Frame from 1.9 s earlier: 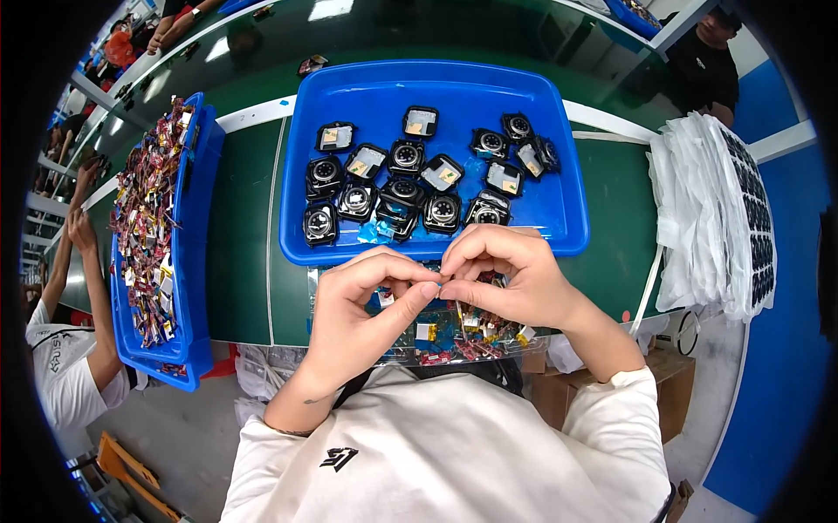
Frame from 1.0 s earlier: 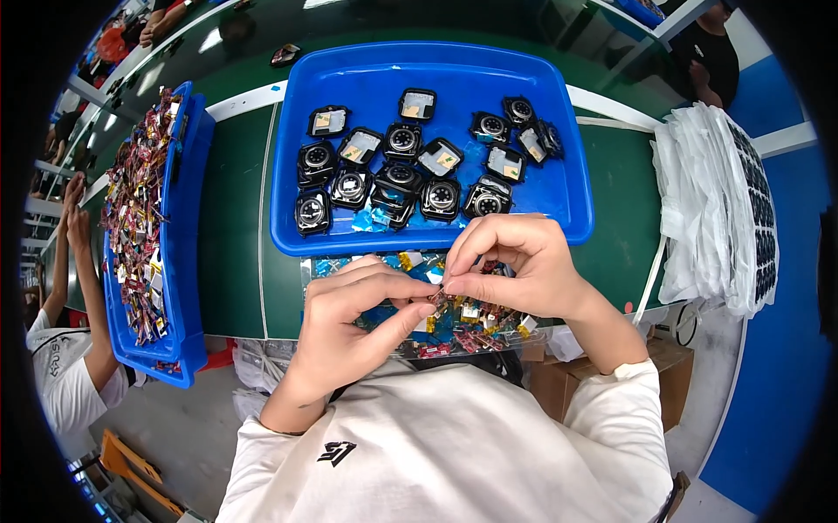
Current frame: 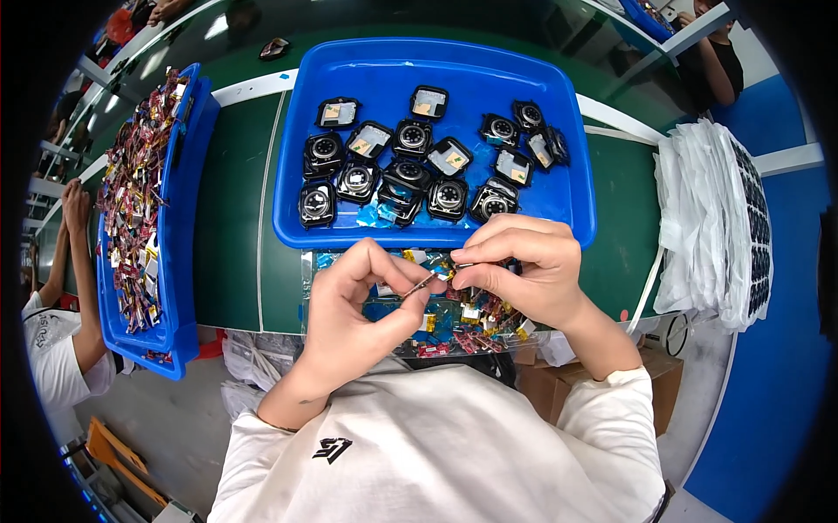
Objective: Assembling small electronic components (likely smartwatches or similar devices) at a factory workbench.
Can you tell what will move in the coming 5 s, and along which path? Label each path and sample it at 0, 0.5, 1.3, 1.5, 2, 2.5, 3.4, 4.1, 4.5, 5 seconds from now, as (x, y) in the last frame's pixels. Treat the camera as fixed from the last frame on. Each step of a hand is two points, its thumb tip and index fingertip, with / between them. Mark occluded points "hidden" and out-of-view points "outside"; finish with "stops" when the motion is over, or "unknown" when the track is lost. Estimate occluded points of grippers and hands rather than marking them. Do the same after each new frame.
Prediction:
black smartwatch case: (495, 203) (495, 203) (495, 214) (506, 221) (483, 225) (461, 259) (489, 245) (487, 251) (478, 263) (370, 12)
red circuit board with battery: (426, 281) (451, 311) (373, 302) (376, 313) (385, 289) (411, 274) (457, 256) (460, 264) (461, 268) (358, 11)
left hand: (426, 290)/(412, 276) (449, 313)/(449, 301) (417, 306)/(415, 298) (422, 315)/(417, 308) (425, 291)/(420, 288) (441, 270)/(439, 267) (441, 268)/(439, 261) (443, 274)/(443, 271) (443, 272)/(430, 262) (355, 17)/(343, 23)
right hand: (457, 273)/(459, 254) (466, 312)/(472, 306) (492, 231)/(517, 206) (487, 245)/(522, 235) (474, 246)/(471, 226) (462, 272)/(443, 238) (486, 244)/(483, 222) (477, 257)/(479, 237) (467, 269)/(473, 246) (463, 239)/(468, 214)

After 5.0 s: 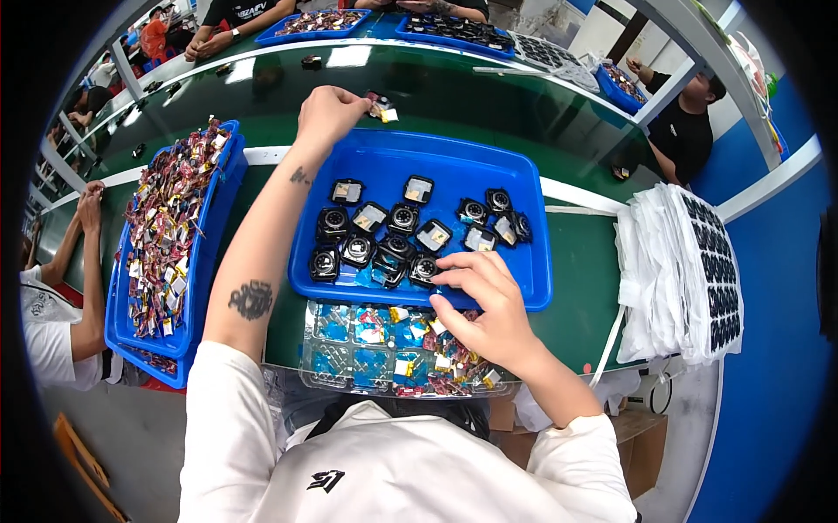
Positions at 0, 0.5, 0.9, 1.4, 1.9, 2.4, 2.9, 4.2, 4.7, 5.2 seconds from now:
black smartwatch case: (382, 106) (360, 116) (338, 127) stops
black smartwatch case: (464, 274) (464, 274) (464, 274) (464, 274) (464, 274) (464, 274) (464, 274) (464, 274) (464, 280) (434, 311)
red circuit board with battery: (373, 103) (352, 115) (331, 127) stops
red circuit board with battery: hidden hidden (390, 320) (386, 325) (384, 333) (405, 334) (412, 334) (419, 351) (386, 335) (388, 315)
left hand: (370, 108)/(360, 111) (371, 113)/(360, 110) (381, 329)/(377, 316) (368, 327)/(362, 328) (371, 352)/(365, 339) (396, 344)/(396, 334) (400, 348)/(399, 338) (418, 364)/(419, 355) (402, 346)/(399, 341) (416, 324)/(413, 320)
right hand: (440, 300)/(445, 280) (423, 352)/(416, 331) (422, 368)/(414, 346) (407, 363)/(393, 335) (408, 362)/(399, 344) (418, 358)/(422, 335) (436, 341)/(436, 334) (431, 351)/(433, 346) (480, 280)/(482, 257) (441, 319)/(431, 293)

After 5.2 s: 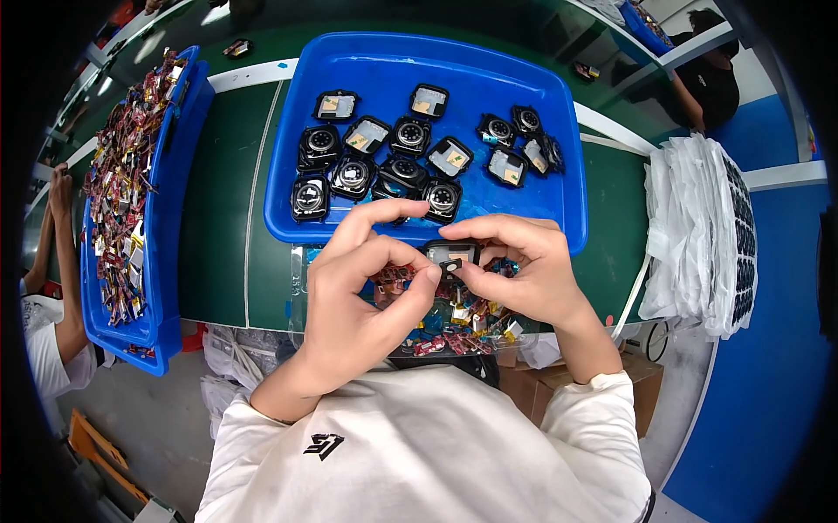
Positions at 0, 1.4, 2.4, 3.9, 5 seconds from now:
black smartwatch case: (453, 258) (476, 256) (363, 17) (257, 38) (257, 38)
red circuit board with battery: (397, 276) (457, 271) (354, 12) (252, 36) (252, 36)
left hand: (429, 275)/(425, 269) (439, 290)/(435, 279) (357, 13)/(340, 17) (420, 302)/(413, 288) (417, 297)/(401, 287)
right hand: (459, 265)/(446, 232) (465, 256)/(467, 238) (458, 247)/(461, 229) (445, 292)/(446, 274) (452, 279)/(451, 268)

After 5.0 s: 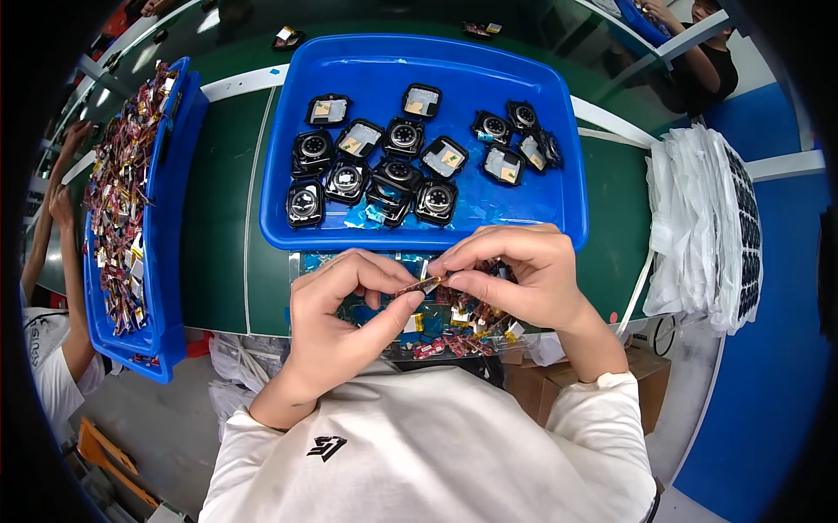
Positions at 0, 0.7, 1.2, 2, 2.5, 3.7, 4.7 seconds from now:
black smartwatch case: (444, 157) (444, 157) (444, 157) (454, 48) outside outside (576, 70)
red circuit board with battery: (423, 285) (424, 316) (298, 313) (302, 47) outside outside (570, 69)
left hand: (413, 300)/(397, 290) (443, 321)/(439, 309) (394, 300)/(389, 292) (396, 44)/(391, 46) outside (511, 12)/(500, 12) unknown
right hand: (448, 281)/(446, 271) (464, 326)/(466, 314) (450, 263)/(441, 242) (468, 40)/(460, 12) (512, 0)/outside outside (574, 61)/(574, 60)

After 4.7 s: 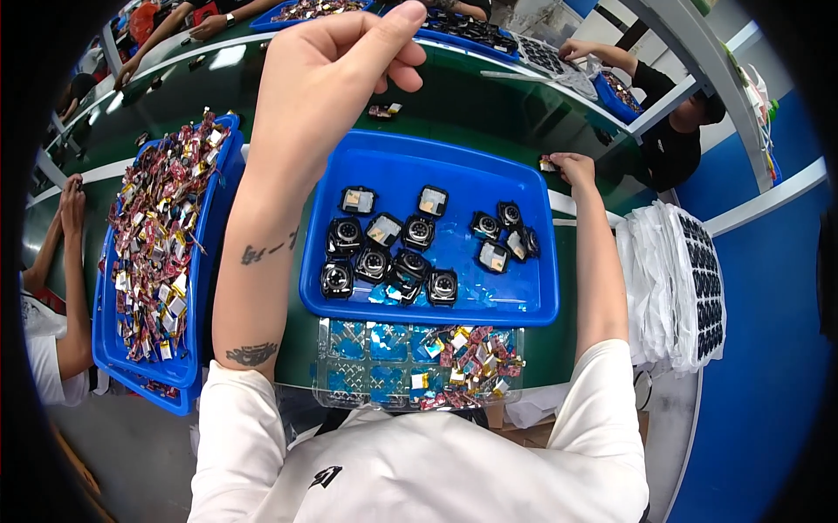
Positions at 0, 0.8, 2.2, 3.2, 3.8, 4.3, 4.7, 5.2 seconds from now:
black smartwatch case: (551, 163) (532, 177) (532, 177) (532, 177) (532, 177) hidden hidden hidden
black smartwatch case: (443, 286) (443, 286) (443, 286) (443, 286) (477, 230) (513, 173) (505, 173) (502, 174)
red circuit board with battery: (546, 163) (530, 175) (530, 175) (530, 175) (530, 175) hidden hidden hidden
red circuit board with battery: hidden (437, 331) (509, 168) (447, 122) (449, 112) (455, 138) (452, 150) (450, 150)
left hand: (410, 20)/(406, 50) (504, 109)/(476, 123) (503, 179)/(495, 161) (483, 146)/(479, 141) (487, 136)/(480, 132) (488, 152)/(484, 152) (485, 161)/(477, 157) (483, 157)/(475, 153)
right hand: (550, 153)/(551, 151) (448, 328)/(450, 316) (526, 174)/(536, 147) (469, 235)/(478, 215) (451, 252)/(473, 237) (493, 171)/(496, 136) (493, 175)/(488, 152) (491, 177)/(484, 153)

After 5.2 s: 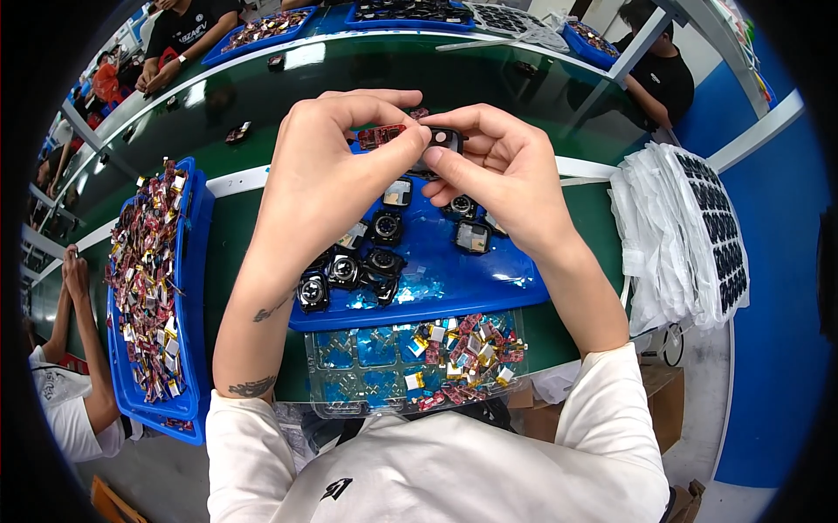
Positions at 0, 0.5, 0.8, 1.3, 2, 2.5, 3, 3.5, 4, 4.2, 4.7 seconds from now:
black smartwatch case: (440, 146) (438, 148) (437, 146) (447, 152) (477, 121) (496, 89) (515, 100) (455, 111) (500, 116) (507, 117) (442, 145)
red circuit board with battery: (381, 136) (378, 138) (378, 138) (436, 139) (456, 122) (485, 91) (509, 99) (445, 121) (493, 116) (501, 117) (438, 143)
left hand: (418, 133)/(412, 131) (417, 133)/(411, 129) (414, 131)/(407, 125) (428, 133)/(421, 117) (447, 134)/(439, 128) (421, 109)/(413, 105) (392, 85)/(397, 91) (420, 118)/(415, 105) (409, 101)/(405, 92) (431, 68)/(421, 94) (428, 87)/(408, 113)
right hand: (431, 153)/(422, 129) (429, 151)/(425, 129) (430, 149)/(424, 130) (452, 130)/(441, 116) (470, 125)/(473, 104) (500, 90)/(497, 77) (524, 102)/(523, 94) (481, 108)/(473, 86) (506, 108)/(507, 105) (513, 108)/(520, 111) (438, 329)/(426, 324)

